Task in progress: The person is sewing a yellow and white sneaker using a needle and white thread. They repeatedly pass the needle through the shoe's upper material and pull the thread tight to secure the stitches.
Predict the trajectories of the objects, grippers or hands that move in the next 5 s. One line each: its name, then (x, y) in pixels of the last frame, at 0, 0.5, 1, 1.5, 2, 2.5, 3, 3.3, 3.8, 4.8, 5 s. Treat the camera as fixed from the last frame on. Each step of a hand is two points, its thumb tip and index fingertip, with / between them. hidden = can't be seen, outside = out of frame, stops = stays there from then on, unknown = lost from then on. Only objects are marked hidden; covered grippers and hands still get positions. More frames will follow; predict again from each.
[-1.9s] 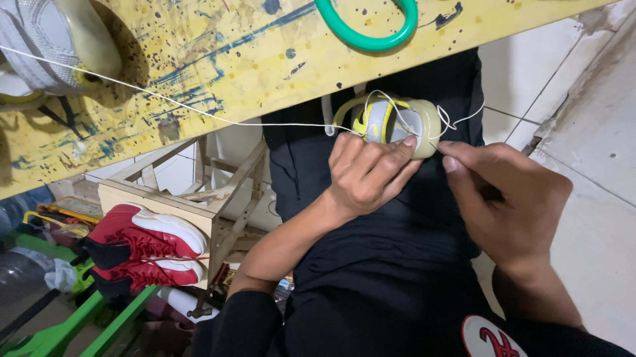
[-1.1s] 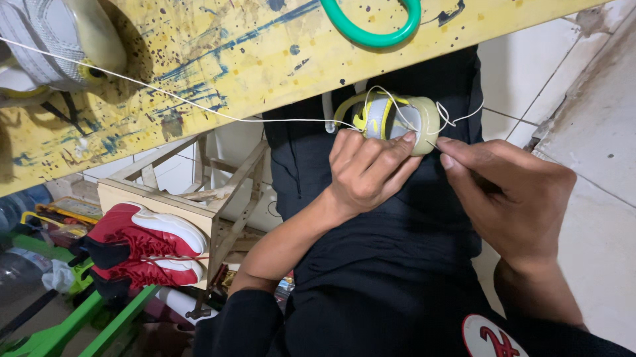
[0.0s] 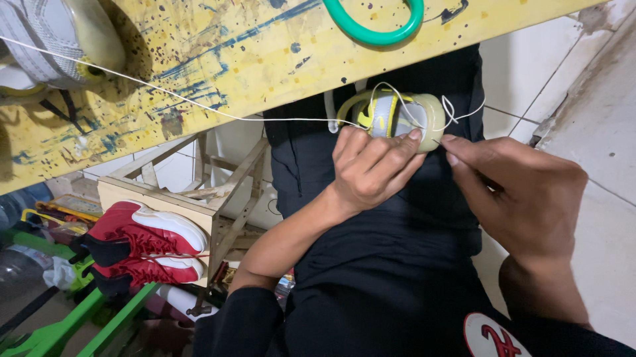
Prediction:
small yellow and white sneaker: (397, 117) (403, 114) (409, 116) (406, 114) (405, 114) (404, 115) (412, 125) (407, 121) (405, 119) (408, 112) (409, 111)
sewing awl needle with brown handle: (438, 142) (448, 137) (453, 134) (450, 134) (447, 134) (449, 140) (451, 146) hidden hidden (499, 182) (505, 178)
long white thread: (326, 120) (326, 120) (326, 120) (326, 120) (326, 120) (326, 120) (324, 134) (323, 143) (324, 133) (327, 124) (327, 123)
left hand: (425, 147)/(416, 139) (431, 141)/(429, 131) (430, 135)/(437, 132) (427, 133)/(435, 136) (430, 130)/(428, 136) (448, 156)/(432, 138) (429, 160)/(421, 148) (427, 166)/(440, 166) (431, 151)/(436, 140) (432, 137)/(435, 135) (418, 142)/(433, 135)
right hand: (455, 151)/(443, 144) (466, 150)/(452, 136) (475, 143)/(466, 144) (476, 137)/(443, 124) (459, 128)/(444, 120) (458, 136)/(445, 124) (460, 147)/(463, 147) (470, 139)/(479, 151) (469, 135)/(473, 140) (524, 159)/(520, 151) (501, 143)/(499, 146)

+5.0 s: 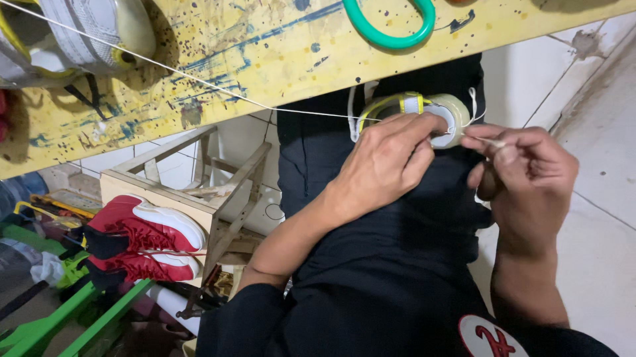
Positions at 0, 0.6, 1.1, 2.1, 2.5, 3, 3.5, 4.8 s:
small yellow and white sneaker: (417, 111) (412, 111) (400, 111) (392, 114) (402, 99) (410, 103) stops
sewing awl needle with brown handle: (504, 178) (523, 164) hidden hidden hidden hidden hidden hidden
long white thread: (343, 116) (337, 113) (330, 119) (333, 124) (315, 119) (317, 108) (318, 117) (313, 115)
left hand: (425, 141)/(440, 134) (449, 140)/(422, 120) (394, 132)/(405, 121) (319, 124)/(315, 142) (399, 134)/(404, 114) (416, 116)/(408, 115) (414, 121)/(404, 122) (411, 123)/(415, 120)
right hand: (502, 145)/(500, 149) (474, 172)/(491, 118) (459, 151)/(472, 116) (411, 119)/(455, 155) (414, 126)/(423, 117) (417, 123)/(442, 133) (416, 122)/(436, 141) (417, 127)/(433, 146)

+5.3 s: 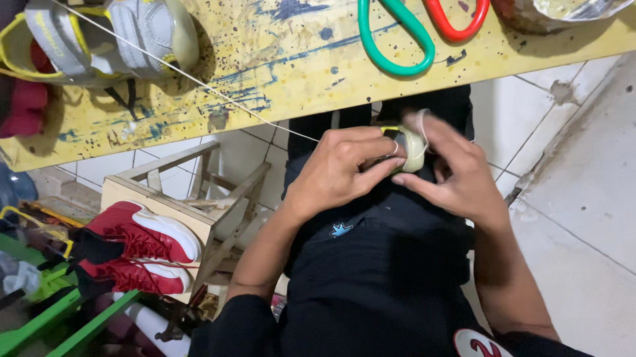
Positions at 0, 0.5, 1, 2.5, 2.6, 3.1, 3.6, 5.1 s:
small yellow and white sneaker: (403, 145) (398, 139) (407, 126) (407, 127) stops
sewing awl needle with brown handle: hidden hidden (471, 170) (438, 149) (438, 150) (440, 152) (446, 153) hidden
long white thread: (312, 139) (318, 121) (350, 105) stops
left hand: (399, 159)/(398, 161) (374, 176)/(377, 170) (429, 155)/(412, 139) (425, 156)/(415, 141) (426, 157)/(416, 142) (428, 158)/(419, 145) (431, 153)/(429, 148) (435, 149)/(433, 151)
right hand: (395, 172)/(410, 122) (401, 172)/(430, 115) (512, 117)/(523, 121) (450, 151)/(444, 147) (451, 152)/(444, 150) (455, 159)/(447, 155) (467, 165)/(453, 155) (458, 143)/(442, 140)

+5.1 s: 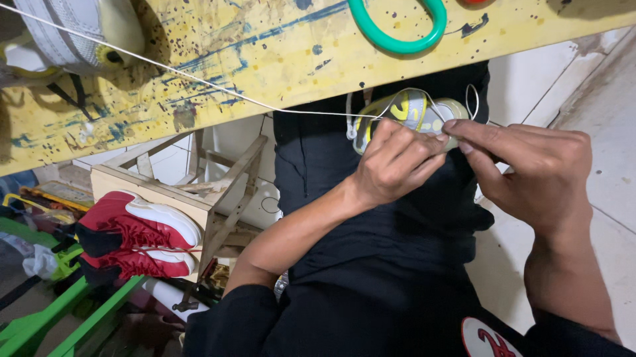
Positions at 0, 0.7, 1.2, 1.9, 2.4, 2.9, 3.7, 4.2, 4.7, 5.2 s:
small yellow and white sneaker: (415, 115) (415, 115) (413, 115) (423, 113) (422, 111) (421, 109) (425, 111) (421, 105) (423, 107) (427, 110)
sewing awl needle with brown handle: hidden hidden hidden (481, 135) hidden hidden hidden (532, 155) (540, 168) (481, 131)
long white thread: (340, 114) (340, 114) (340, 114) (340, 112) (340, 112) (341, 110) (344, 101) (338, 107) (342, 106) (349, 103)
left hand: (444, 140)/(441, 143) (444, 140)/(440, 143) (443, 138)/(444, 142) (442, 137)/(438, 136) (442, 137)/(455, 135) (467, 151)/(453, 132) (466, 141)/(449, 123) (467, 138)/(443, 126) (469, 135)/(458, 124) (458, 143)/(447, 120)
right hand: (470, 132)/(452, 129) (466, 128)/(451, 123) (467, 125)/(451, 126) (478, 130)/(484, 133) (483, 132)/(488, 133) (480, 118)/(483, 131) (531, 146)/(532, 153) (504, 130)/(502, 140) (500, 160)/(509, 164) (489, 136)/(497, 129)

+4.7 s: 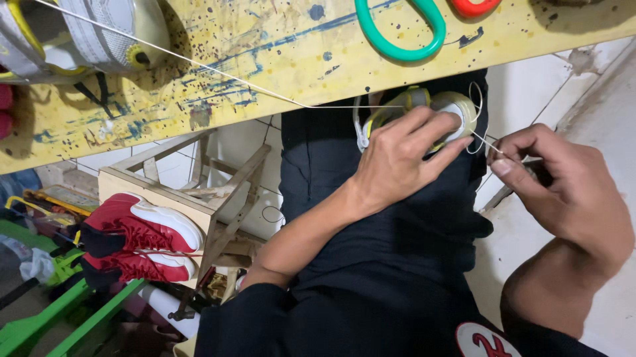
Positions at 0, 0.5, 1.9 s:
small yellow and white sneaker: (423, 111) (427, 113) (401, 121)
sewing awl needle with brown handle: (535, 171) (478, 134) hidden
left hand: (466, 137)/(456, 126) (456, 143)/(446, 122) (350, 138)/(370, 137)
right hand: (497, 163)/(505, 167) (485, 139)/(492, 133) (413, 123)/(457, 152)

